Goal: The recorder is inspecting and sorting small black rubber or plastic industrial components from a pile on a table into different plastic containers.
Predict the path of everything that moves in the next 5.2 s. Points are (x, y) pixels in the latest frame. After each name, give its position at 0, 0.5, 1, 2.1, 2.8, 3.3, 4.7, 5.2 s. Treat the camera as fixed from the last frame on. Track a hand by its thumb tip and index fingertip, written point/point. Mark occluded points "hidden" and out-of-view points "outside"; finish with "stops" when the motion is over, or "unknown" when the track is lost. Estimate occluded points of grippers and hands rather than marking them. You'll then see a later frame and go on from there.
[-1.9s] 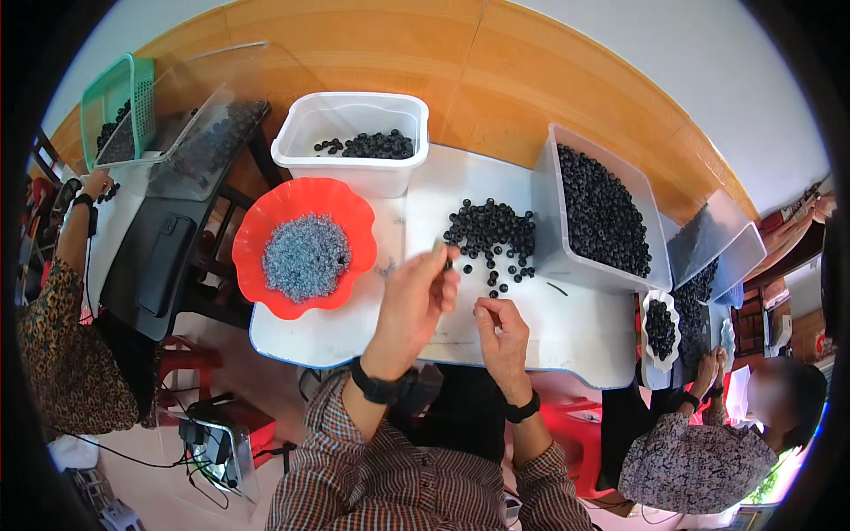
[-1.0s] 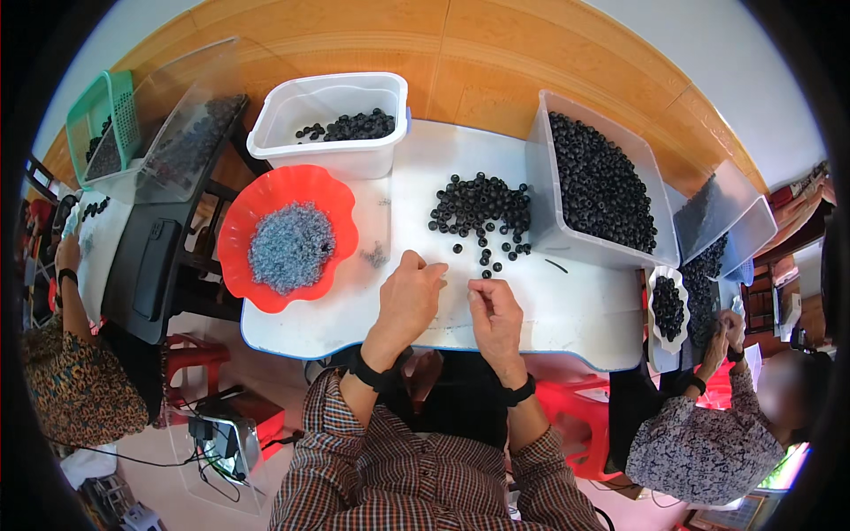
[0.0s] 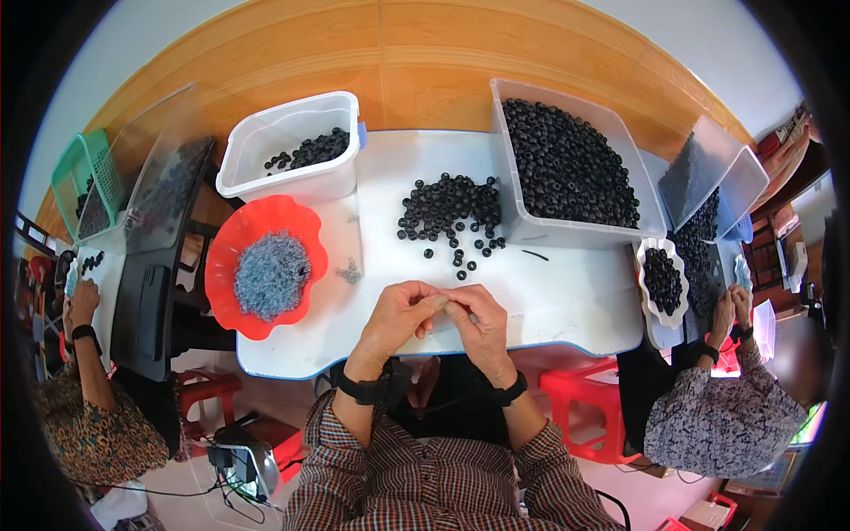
round black plastic cap: (428, 252) (423, 271) (418, 292) (413, 305) (415, 313) (415, 318) stops
left hand: (442, 295)/(443, 302) (433, 260)/(430, 250) (408, 289)/(423, 281) (402, 306)/(417, 290) (407, 312)/(418, 303) (410, 318)/(418, 309) (399, 316)/(411, 308) (401, 316)/(413, 307)
right hand: (451, 304)/(447, 291) (450, 302)/(448, 291) (451, 305)/(449, 292) (446, 316)/(446, 300) (430, 323)/(429, 308) (427, 327)/(426, 311) (468, 260)/(457, 248) (476, 233)/(463, 222)

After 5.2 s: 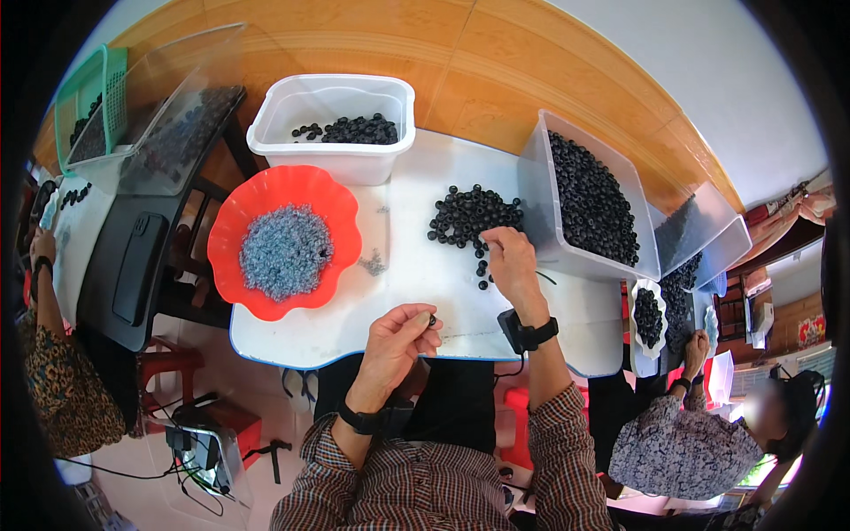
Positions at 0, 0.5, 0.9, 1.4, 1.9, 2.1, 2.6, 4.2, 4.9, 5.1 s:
round black plastic cap: (432, 320) (431, 320) (432, 320) (432, 320) (431, 313) (440, 301) hidden (443, 315) (441, 320) (435, 317)
round black plastic cap: hidden hidden hidden hidden (458, 277) (448, 302) hidden (455, 310) (450, 317) (461, 312)
right hand: (496, 247)/(485, 234) (487, 242)/(481, 236) (487, 240)/(480, 227) (484, 243)/(476, 230) (473, 283)/(463, 270) (459, 310)/(447, 295) (452, 314)/(445, 297) (457, 315)/(454, 306) (455, 322)/(452, 311) (463, 318)/(459, 307)

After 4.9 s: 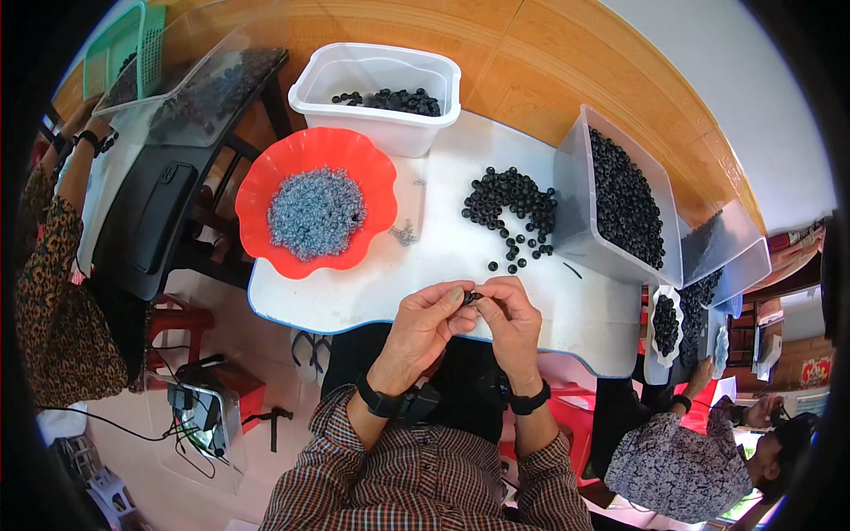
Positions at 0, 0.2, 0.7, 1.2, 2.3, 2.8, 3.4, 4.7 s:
right hand: (481, 301)/(480, 290) (489, 298)/(487, 286) (483, 301)/(478, 286) (480, 302)/(481, 294) (475, 302)/(479, 296) (470, 301)/(472, 289) (470, 303)/(471, 292) (466, 313)/(469, 304)

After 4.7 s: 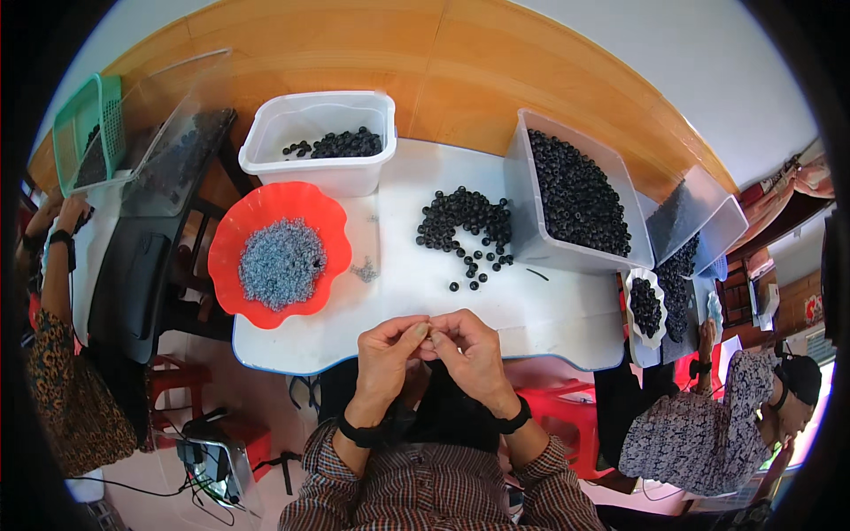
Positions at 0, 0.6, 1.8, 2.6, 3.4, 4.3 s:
handful of black plastic caps: hidden hidden hidden (557, 201) (556, 184) (464, 257)
left hand: (422, 327)/(426, 318) (388, 188)/(400, 190) (416, 300)/(426, 301) (418, 303)/(430, 303) (446, 308)/(433, 290) (477, 295)/(447, 246)
right hand: (433, 336)/(435, 326) (452, 326)/(452, 317) (567, 210)/(573, 202) (547, 212)/(550, 190) (540, 193)/(542, 182) (458, 265)/(457, 248)

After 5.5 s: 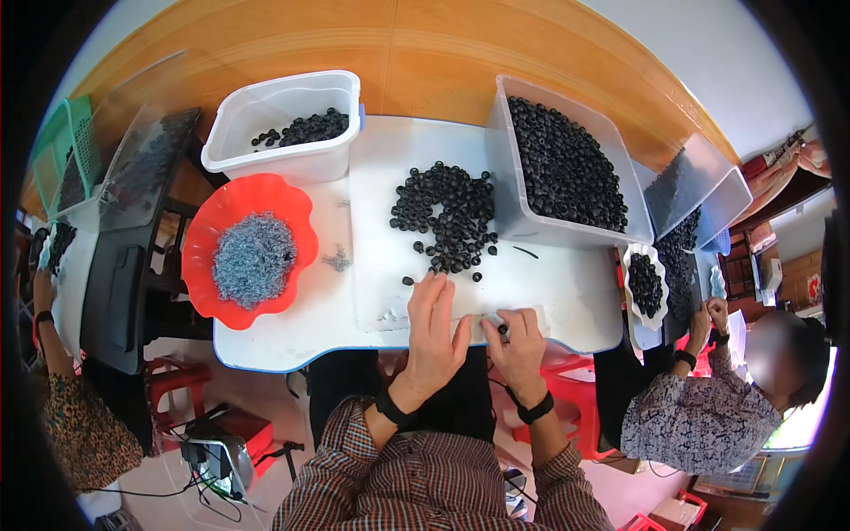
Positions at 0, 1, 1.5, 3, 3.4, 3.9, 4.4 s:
round black plastic cap: (502, 329) (408, 333) hidden hidden (403, 318) stops
left hand: (464, 319)/(448, 284) (399, 328)/(411, 324) (402, 290)/(400, 284) (397, 312)/(410, 317) (396, 306)/(406, 311) stops
right hand: (496, 322)/(505, 318) (419, 336)/(414, 322) (420, 286)/(423, 272) (407, 334)/(420, 329) (408, 323)/(416, 321) (409, 327)/(415, 313) (405, 325)/(409, 316)

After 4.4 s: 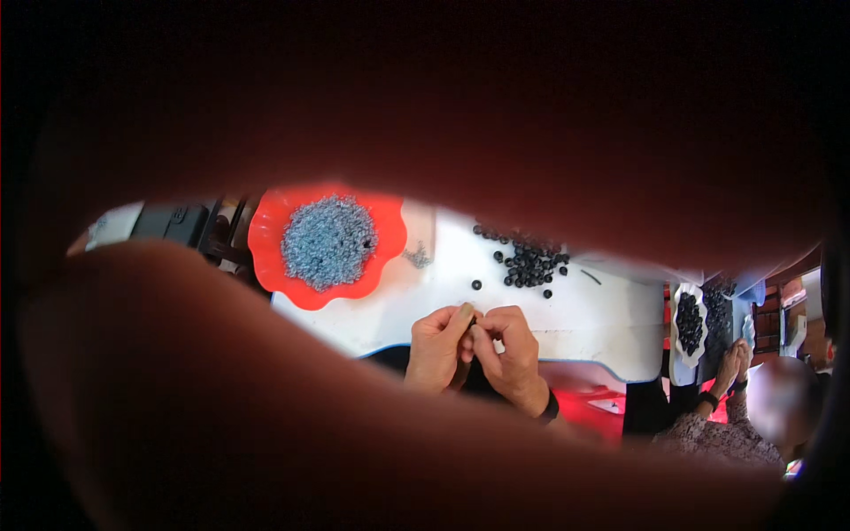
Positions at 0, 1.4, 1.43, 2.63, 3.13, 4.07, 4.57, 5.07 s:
round black plastic cap: (473, 321) (457, 295) (455, 296) (424, 311) (414, 309) hidden hidden hidden
left hand: (467, 306)/(477, 318) (444, 295)/(454, 285) (442, 297)/(452, 285) (415, 307)/(422, 303) (433, 299)/(437, 297) (437, 300)/(433, 291) (447, 321)/(446, 311) (455, 310)/(450, 310)
right hand: (476, 328)/(484, 320) (499, 292)/(499, 288) (499, 292)/(499, 289) (439, 281)/(446, 277) (457, 294)/(460, 284) (460, 294)/(454, 281) (463, 309)/(454, 326) (464, 315)/(458, 322)

